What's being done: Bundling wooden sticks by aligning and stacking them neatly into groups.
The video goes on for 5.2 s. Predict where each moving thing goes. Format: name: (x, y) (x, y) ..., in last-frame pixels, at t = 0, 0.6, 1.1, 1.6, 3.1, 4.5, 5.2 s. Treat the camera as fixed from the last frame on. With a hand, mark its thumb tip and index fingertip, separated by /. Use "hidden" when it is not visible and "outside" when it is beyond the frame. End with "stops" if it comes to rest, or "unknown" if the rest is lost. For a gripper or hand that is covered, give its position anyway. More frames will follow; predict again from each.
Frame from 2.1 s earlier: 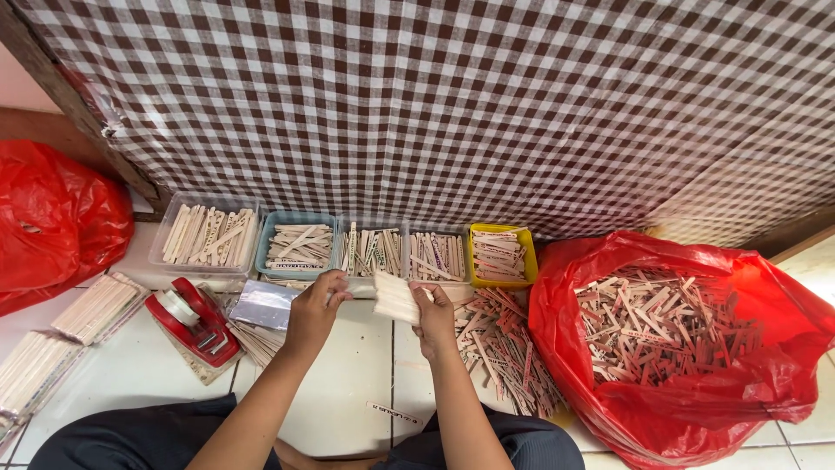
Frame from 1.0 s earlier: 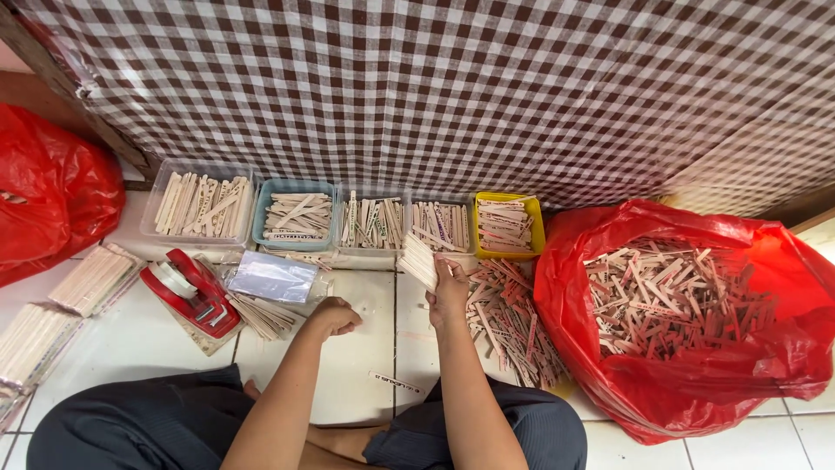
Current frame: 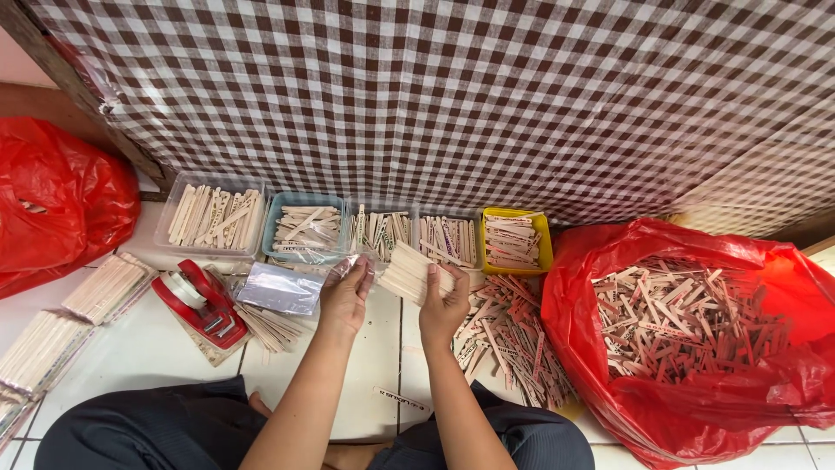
bundle of plain wooden sticks: (415, 274) (429, 267) (416, 272) (408, 274) (406, 279) (402, 281) (398, 281)
small clear plastic bag: (335, 268) (340, 269) (345, 256) (335, 252) (338, 252) (337, 251) (367, 268)
left hand: (362, 257)/(353, 259) (343, 254)/(357, 255) (350, 255)/(363, 253) (343, 245)/(356, 235) (368, 239)/(368, 242) (360, 262)/(372, 247) (392, 280)/(395, 261)
right hand: (433, 267)/(442, 265) (451, 262)/(459, 263) (436, 265)/(446, 265) (436, 268)/(445, 266) (429, 270)/(438, 268) (426, 269)/(434, 268) (424, 272)/(429, 268)

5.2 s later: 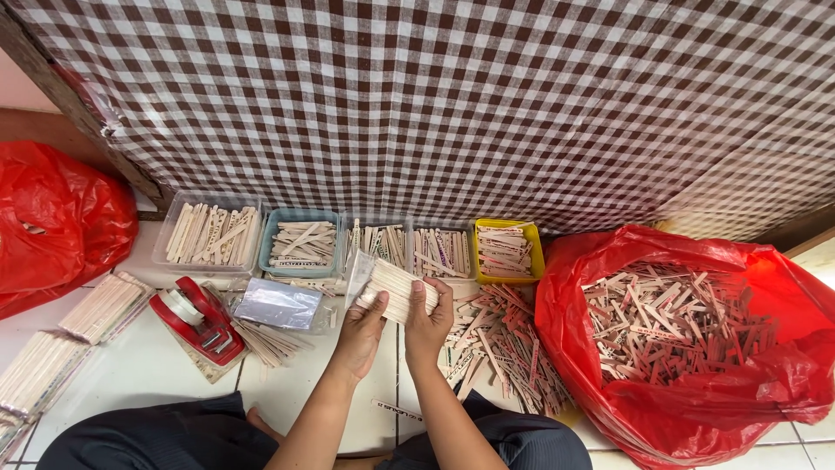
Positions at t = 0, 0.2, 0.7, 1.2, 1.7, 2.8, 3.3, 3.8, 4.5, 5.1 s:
bundle of plain wooden sticks: (394, 291) (393, 291) (379, 296) (337, 304) (332, 300) (179, 286) (167, 297) (162, 294) (172, 293) (285, 274)
small clear plastic bag: (364, 279) (361, 284) (360, 289) (336, 304) (335, 304) (185, 289) (174, 298) (169, 296) (178, 296) (290, 277)
few sticks with blue and black print: hidden hidden hidden hidden hidden hidden (276, 334) (284, 337) (297, 340) (359, 306)
left hand: (388, 290)/(391, 272) (388, 294)/(384, 273) (397, 300)/(385, 281) (345, 290)/(331, 279) (359, 311)/(348, 305) (189, 273)/(179, 272) (169, 284)/(171, 284) (166, 281)/(167, 285) (172, 281)/(172, 283) (293, 280)/(286, 263)
right hand: (419, 281)/(424, 278) (419, 280)/(424, 277) (417, 289)/(412, 283) (352, 356)/(388, 270) (353, 329)/(358, 299) (283, 351)/(277, 333) (294, 339)/(292, 334) (297, 341)/(299, 333) (298, 349)/(307, 341) (372, 312)/(372, 307)

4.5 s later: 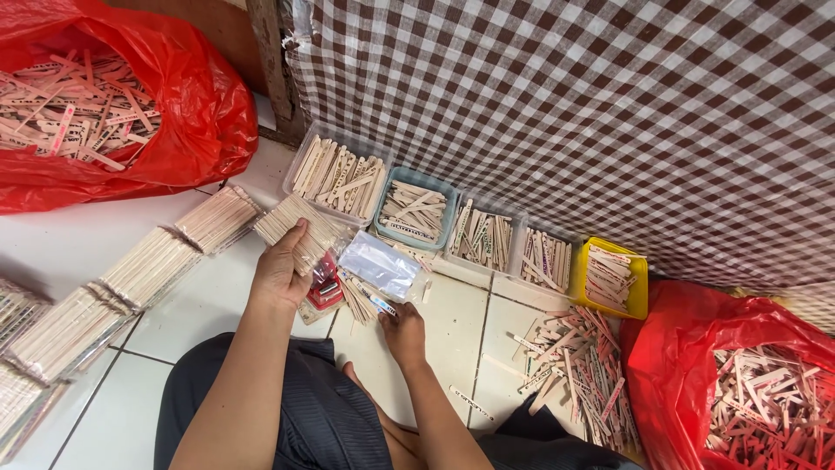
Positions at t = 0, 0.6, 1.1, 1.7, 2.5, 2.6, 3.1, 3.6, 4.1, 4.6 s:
bundle of plain wooden sticks: (298, 232) (409, 245) (493, 256) (511, 269) (550, 293) (546, 291) (549, 299) (504, 279) (511, 297) (508, 292)
small clear plastic bag: (303, 236) (412, 249) (495, 261) (514, 273) (551, 298) (546, 296) (549, 306) (504, 284) (512, 302) (509, 296)
few sticks with blue and black print: (380, 303) (473, 300) (569, 336) (580, 341) (581, 341) (582, 338) (573, 342) hidden hidden hidden
left hand: (303, 222)/(296, 221) (416, 253)/(411, 233) (495, 274)/(487, 252) (528, 294)/(512, 258) (564, 336)/(545, 300) (558, 332)/(541, 298) (547, 313)/(538, 298) (517, 295)/(511, 289) (522, 312)/(516, 306) (526, 314)/(514, 300)
right hand: (380, 313)/(388, 307) (486, 310)/(486, 305) (580, 356)/(585, 342) (592, 348)/(592, 344) (541, 338)/(565, 344) (543, 342)/(577, 326) (534, 346)/(582, 315) (557, 363)/(555, 331) (574, 367)/(578, 337) (563, 362)/(565, 330)

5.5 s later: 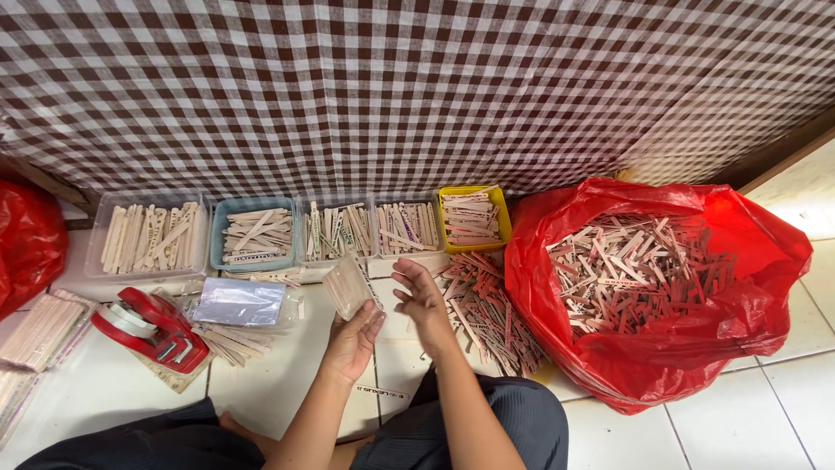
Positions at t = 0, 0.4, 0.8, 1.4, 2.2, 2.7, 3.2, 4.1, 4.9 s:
bundle of plain wooden sticks: (348, 287) (339, 292) (321, 300) (318, 313) (269, 296) (273, 303) stops
small clear plastic bag: (351, 291) (343, 298) (323, 307) (319, 317) (272, 300) (276, 307) stops
thin pale wooden stick: hidden hidden hidden hidden (402, 309) (362, 302) (387, 347) stops
few sticks with red print: hidden hidden hidden hidden hidden hidden hidden (429, 279) (398, 276)
left hand: (373, 304)/(361, 301) (362, 303)/(354, 301) (330, 301)/(329, 298) (325, 315)/(322, 310) (271, 297)/(269, 291) (277, 303)/(273, 297) (274, 301)/(270, 295) (275, 304)/(269, 299) (279, 299)/(274, 298)
right hand: (401, 310)/(400, 261) (364, 310)/(363, 290) (336, 328)/(338, 314) (312, 355)/(328, 301) (427, 319)/(415, 308) (368, 313)/(379, 299) (436, 322)/(432, 294) (421, 292)/(420, 282) (387, 273)/(383, 274)

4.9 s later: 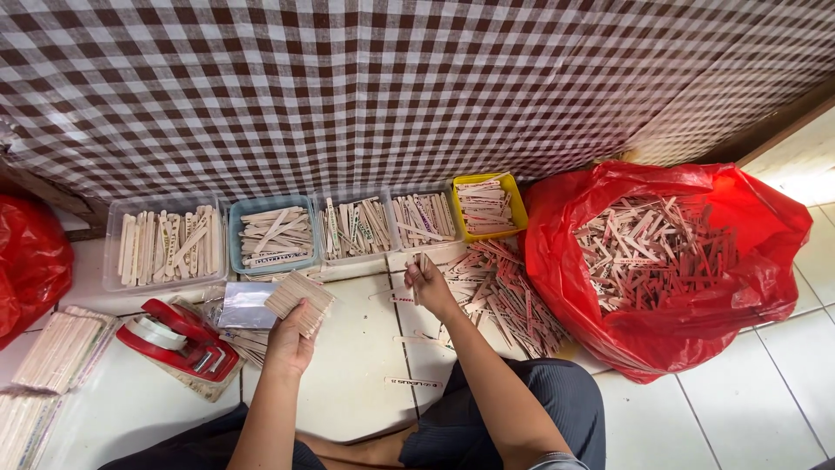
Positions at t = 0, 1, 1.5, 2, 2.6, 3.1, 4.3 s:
few sticks with red print: (421, 268) (407, 285) (401, 280) (403, 279) (374, 280) (372, 296) (360, 298)
right hand: (411, 265)/(406, 266) (404, 266)/(388, 270) (391, 285)/(389, 283) (399, 272)/(389, 273) (367, 282)/(362, 276) (376, 278)/(370, 305) (358, 301)/(354, 306)

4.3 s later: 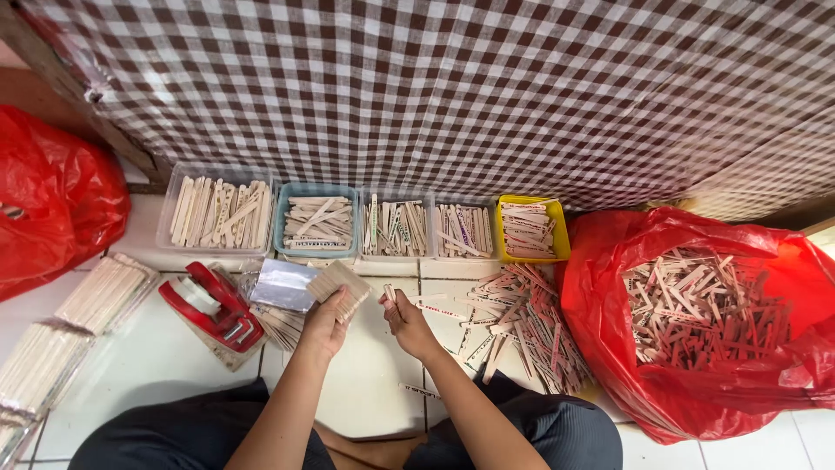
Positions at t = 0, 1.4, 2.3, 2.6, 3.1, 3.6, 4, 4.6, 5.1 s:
few sticks with red print: (390, 298) (412, 306) stops
left hand: (344, 284)/(335, 287) (341, 287)/(332, 291) (363, 293)/(344, 293) (354, 289)/(331, 287) (361, 294)/(334, 284) (371, 292)/(344, 282) (367, 297)/(350, 293) (371, 303)/(357, 296) (373, 302)/(363, 295)
right hand: (387, 301)/(381, 304) (424, 293)/(417, 294) (378, 333)/(381, 328) (371, 332)/(371, 330) (374, 330)/(378, 332) (382, 327)/(388, 331) (372, 336)/(380, 333) (379, 329)/(388, 332) (385, 327)/(393, 328)

